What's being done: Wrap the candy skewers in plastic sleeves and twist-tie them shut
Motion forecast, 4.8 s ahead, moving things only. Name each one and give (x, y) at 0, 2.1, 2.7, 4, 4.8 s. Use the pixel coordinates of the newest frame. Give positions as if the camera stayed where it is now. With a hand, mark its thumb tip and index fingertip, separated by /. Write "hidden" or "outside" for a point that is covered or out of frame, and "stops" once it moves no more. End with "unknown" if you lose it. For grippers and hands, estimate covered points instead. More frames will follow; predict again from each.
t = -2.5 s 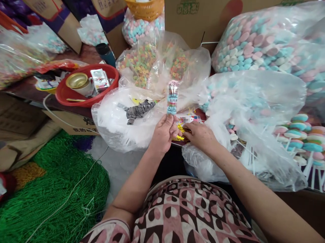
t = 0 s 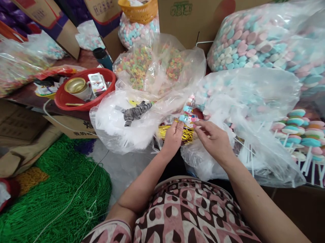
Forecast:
sleeved pastel candy skewer: (187, 110) (214, 116) (210, 112) (213, 115) (216, 112)
gold twist tie: (186, 123) (203, 128) (203, 126) (206, 130) (207, 127)
left hand: (184, 120)/(182, 129) (205, 127)/(203, 132) unknown
right hand: (195, 128)/(192, 124) (209, 130)/(207, 134) (205, 128)/(203, 127) (210, 134)/(211, 125) (210, 128)/(208, 133)

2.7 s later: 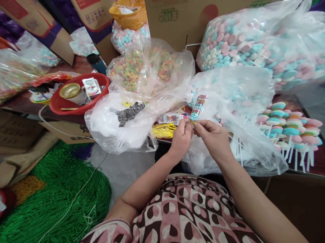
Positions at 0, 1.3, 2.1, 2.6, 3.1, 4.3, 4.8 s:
sleeved pastel candy skewer: (198, 109) (200, 112) (202, 108) (206, 112) (196, 143) outside hidden
right hand: (194, 124)/(192, 124) (199, 129)/(199, 121) (198, 124)/(197, 128) (215, 109)/(215, 109) (212, 124)/(208, 127) (310, 203)/(314, 211) unknown

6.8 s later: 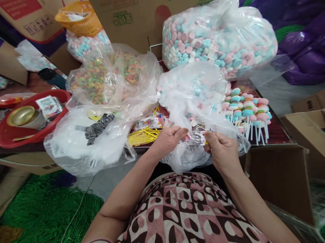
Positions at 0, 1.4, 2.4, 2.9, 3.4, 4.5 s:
clear printed plastic sleeve: (195, 138) (201, 131) (197, 124) (188, 118) (185, 124) (191, 132)
pastel candy skewer: (263, 111) (263, 111) (263, 111) (262, 112) (250, 118) (213, 124)
left hand: (190, 129)/(183, 141) (186, 127)/(183, 132) (184, 121)/(181, 125) (175, 118)/(175, 122) (171, 121)/(170, 126) (187, 120)/(188, 123)
right hand: (205, 131)/(204, 143) (216, 143)/(212, 130) (244, 121)/(246, 123) (251, 122)/(247, 124) (255, 146)/(248, 145) (233, 137)/(228, 138)

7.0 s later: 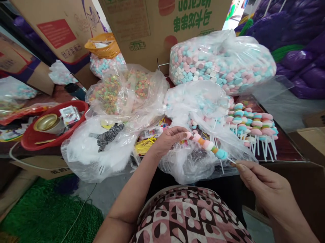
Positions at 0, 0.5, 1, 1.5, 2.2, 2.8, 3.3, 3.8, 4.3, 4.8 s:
clear printed plastic sleeve: (181, 144) (185, 146) (188, 147) (176, 143) (198, 153) (199, 148) (200, 146) (200, 149) (194, 145) (183, 139)
pastel candy skewer: hidden (205, 144) (204, 143) (204, 141) (235, 121) (214, 119) (234, 116) (206, 124) (218, 118) (216, 146)
left hand: (189, 134)/(188, 134) (192, 133)/(195, 133) (196, 138)/(196, 136) (173, 127)/(180, 122) (187, 145)/(192, 138) (193, 149)/(187, 155) (191, 146)/(185, 156) (195, 151)/(187, 157) (184, 140)/(180, 149) (172, 137)/(173, 144)

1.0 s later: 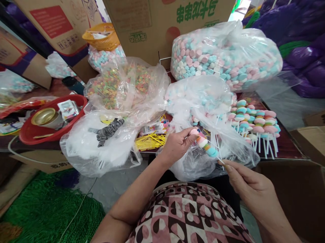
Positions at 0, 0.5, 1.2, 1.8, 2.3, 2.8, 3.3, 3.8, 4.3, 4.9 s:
clear printed plastic sleeve: (189, 143) (177, 139) (200, 149) (200, 145) (201, 143) (202, 145) (195, 141) (184, 136) (187, 139) (190, 148)
pastel candy skewer: (205, 139) (205, 138) (239, 117) (217, 115) (239, 112) (208, 120) (222, 114) (217, 143) (220, 146) (220, 155)
left hand: (197, 135)/(197, 133) (175, 123)/(182, 119) (188, 141)/(194, 134) (194, 146)/(188, 152) (192, 143)/(186, 153) (196, 147)/(188, 154) (185, 136)/(181, 145) (173, 133)/(174, 140) (174, 134)/(176, 142) (180, 139)/(177, 146)

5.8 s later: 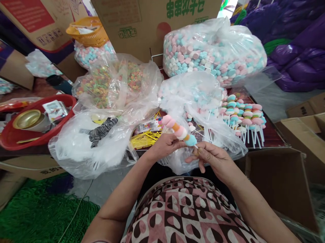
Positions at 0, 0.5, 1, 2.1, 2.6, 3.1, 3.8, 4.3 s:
clear printed plastic sleeve: (186, 146) (189, 140) (183, 135) (186, 135) (185, 115) (186, 114) (184, 109) (178, 114)
pastel candy skewer: (179, 131) (190, 123) (211, 146) (195, 141) (191, 128) (187, 116) (184, 109) (178, 114)
left hand: (187, 145)/(185, 145) (186, 133)/(184, 139) (175, 130)/(176, 137) (189, 128)/(186, 125) (186, 112)/(191, 102) (197, 120)/(200, 124) (190, 125)/(188, 133) (191, 131)/(187, 139)
right hand: (197, 149)/(193, 154) (204, 145)/(202, 152) (230, 161)/(222, 168) (215, 157)/(210, 154) (205, 148)/(199, 146) (197, 138)/(190, 141) (196, 137)/(189, 139) (196, 135)/(191, 131)

